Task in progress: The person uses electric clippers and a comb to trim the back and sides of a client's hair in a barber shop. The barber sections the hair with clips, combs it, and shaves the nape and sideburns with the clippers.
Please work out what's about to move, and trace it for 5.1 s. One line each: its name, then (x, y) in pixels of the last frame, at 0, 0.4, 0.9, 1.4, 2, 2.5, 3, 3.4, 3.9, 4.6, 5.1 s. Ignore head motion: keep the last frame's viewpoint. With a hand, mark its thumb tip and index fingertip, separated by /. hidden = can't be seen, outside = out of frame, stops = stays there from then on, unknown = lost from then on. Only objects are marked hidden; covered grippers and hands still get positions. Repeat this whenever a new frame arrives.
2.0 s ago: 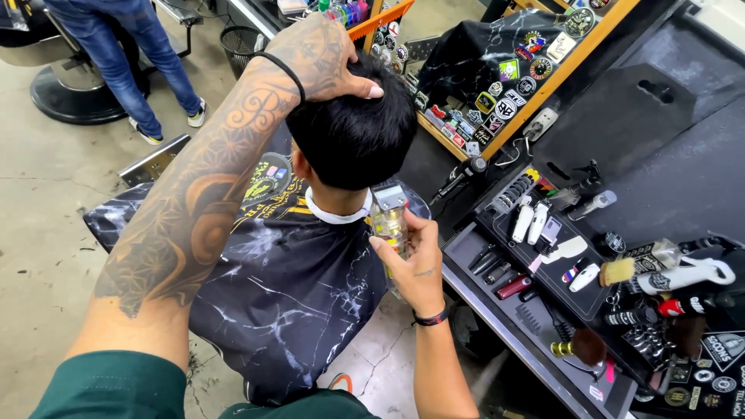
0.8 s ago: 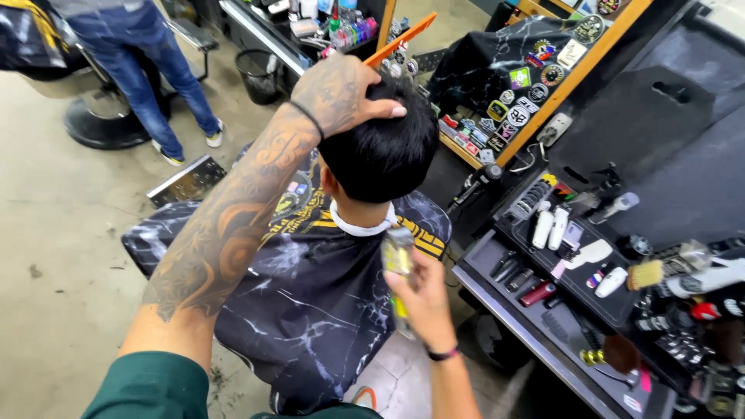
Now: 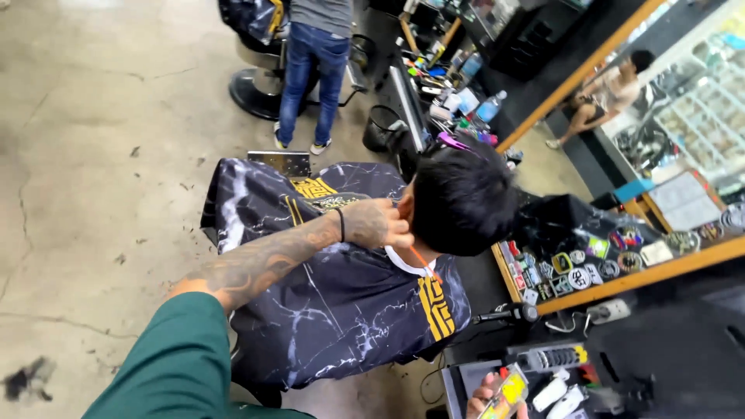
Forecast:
clear and yellow electric hair clippers: (505, 396) (490, 387) (433, 335) (480, 265) (410, 103) (360, 184) (364, 188) (356, 173) (360, 178) stops
orange comb: (421, 261) (375, 268) (410, 362) (444, 276) (362, 194) (364, 178) (365, 166) (382, 211) stops
left hand: (399, 235)/(403, 239) (353, 274)/(358, 270) (391, 380)/(396, 339) (451, 319)/(441, 323) (399, 209)/(390, 214) (408, 208)/(392, 212) (403, 211)/(401, 218) (407, 205)/(399, 211) stops
right hand: (526, 403)/(506, 373) (519, 376)/(494, 353) (446, 347)/(429, 316) (468, 255)/(486, 265) (424, 144)/(395, 114) (396, 202)/(373, 198) (391, 205)/(372, 196) (384, 195)/(364, 181) stops

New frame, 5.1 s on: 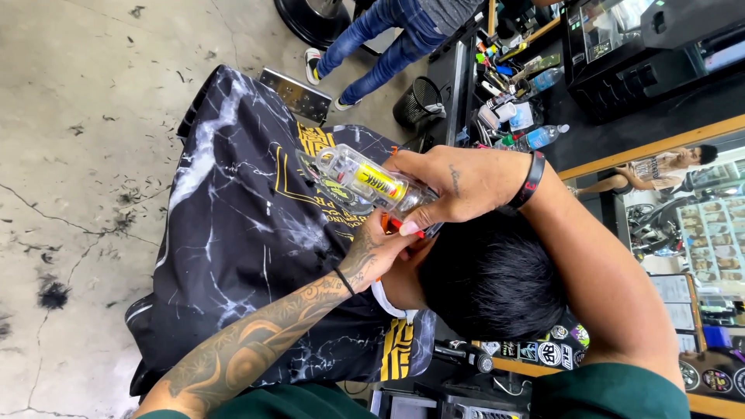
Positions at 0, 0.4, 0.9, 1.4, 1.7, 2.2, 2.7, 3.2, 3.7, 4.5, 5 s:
clear and yellow electric hair clippers: (375, 185) (383, 181) (382, 173) (384, 180) (384, 177) (390, 176) (387, 175) (398, 166) (389, 172) stops
right hand: (403, 232)/(388, 187) (413, 231)/(397, 188) (402, 220)/(392, 172) (412, 231)/(396, 185) (407, 224)/(398, 178) (418, 228)/(401, 184) (411, 219)/(401, 174) (420, 218)/(404, 171) (408, 214)/(400, 170) (420, 214)/(404, 175) (406, 215)/(398, 172)

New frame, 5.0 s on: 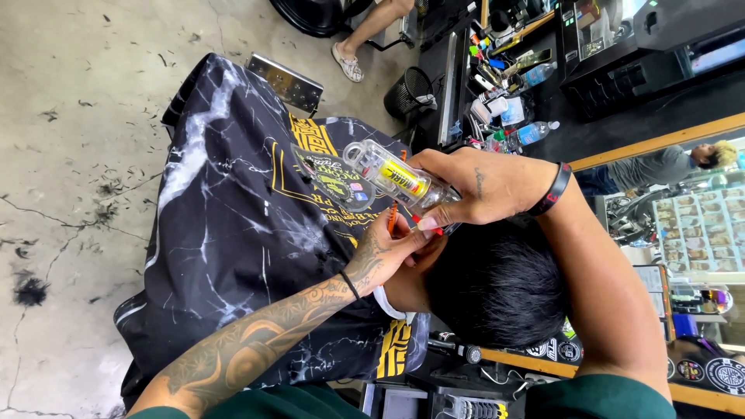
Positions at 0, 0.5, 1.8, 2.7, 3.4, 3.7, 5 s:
clear and yellow electric hair clippers: (402, 180) (416, 155) (515, 116) outside outside outside hidden
orange comb: (392, 215) (397, 199) (400, 193) outside (413, 266) (488, 245) (377, 241)
left hand: (432, 230)/(411, 234) (434, 228)/(410, 233) (434, 233)/(404, 236) outside (403, 225)/(403, 233) (506, 192)/(499, 208) (383, 243)/(392, 253)
right hand: (417, 225)/(407, 179) (431, 206)/(420, 161) (523, 155)/(535, 97) outside unknown

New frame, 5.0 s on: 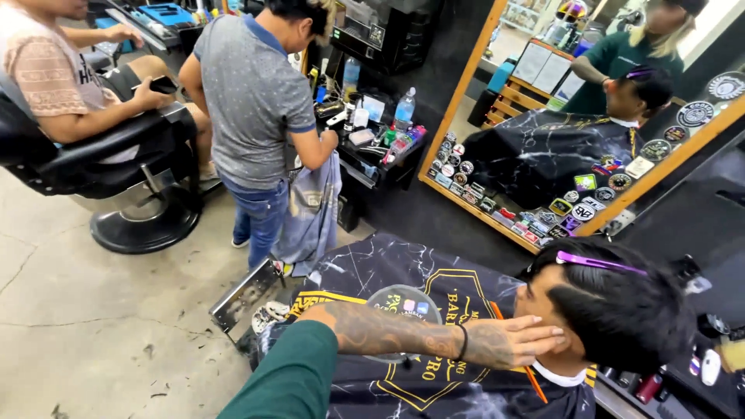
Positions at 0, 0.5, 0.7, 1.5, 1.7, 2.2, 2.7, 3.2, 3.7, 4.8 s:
clear and yellow electric hair clippers: hidden hidden hidden outside (649, 412) (629, 413) (605, 410) (592, 403) (594, 408) (598, 414)
left hand: (528, 358)/(534, 352) (526, 354)/(530, 346) (525, 351)/(531, 345) (519, 354)/(521, 344) (516, 351)/(519, 343) stops

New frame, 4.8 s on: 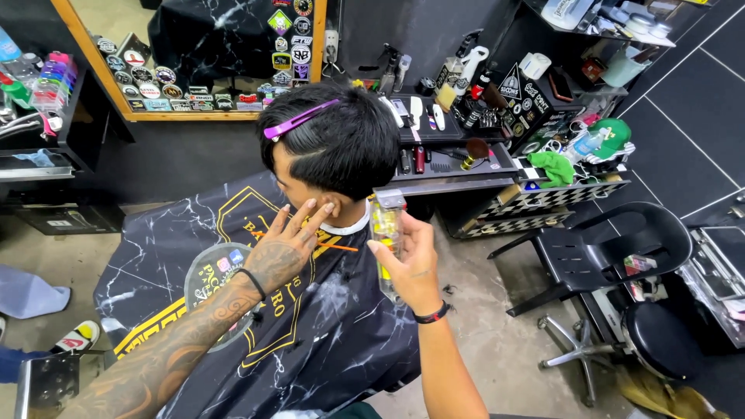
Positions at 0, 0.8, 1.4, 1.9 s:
clear and yellow electric hair clippers: (388, 239) (367, 245) (362, 239) (350, 236)
right hand: (372, 246)/(404, 219) (349, 252)/(387, 225) (339, 246)/(383, 222) (329, 242)/(373, 221)

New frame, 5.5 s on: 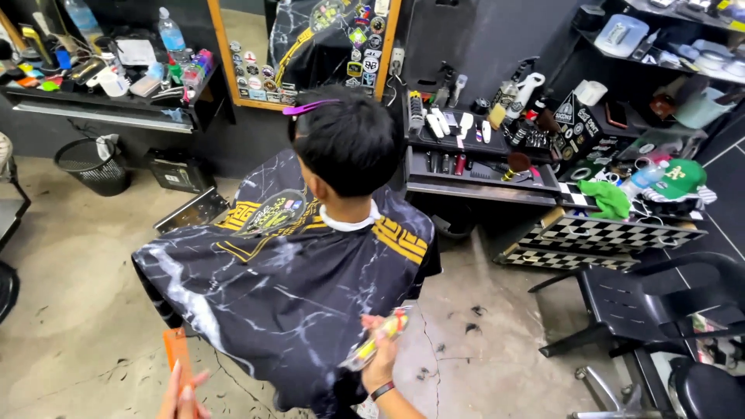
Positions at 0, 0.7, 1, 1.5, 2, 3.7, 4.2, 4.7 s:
clear and yellow electric hair clippers: (378, 339) (402, 278) (377, 306) (334, 332) (378, 293) hidden hidden (376, 199)
orange comb: (177, 355) (191, 343) (137, 331) (63, 212) (170, 92) (106, 250) (135, 339) (152, 292)
cape-covered barber chair: (303, 285) (275, 293) (259, 300) (268, 285) stops
left hand: (186, 392)/(178, 363) (222, 382)/(193, 351) (167, 384)/(152, 340) (101, 257)/(83, 233) (248, 148)/(185, 158) (137, 290)/(132, 250) (161, 332)/(137, 318) (163, 297)/(170, 273)
right hand: (375, 336)/(370, 319) (400, 271)/(394, 268) (375, 298)/(361, 297) (330, 328)/(323, 327) (377, 311)/(371, 294) unknown

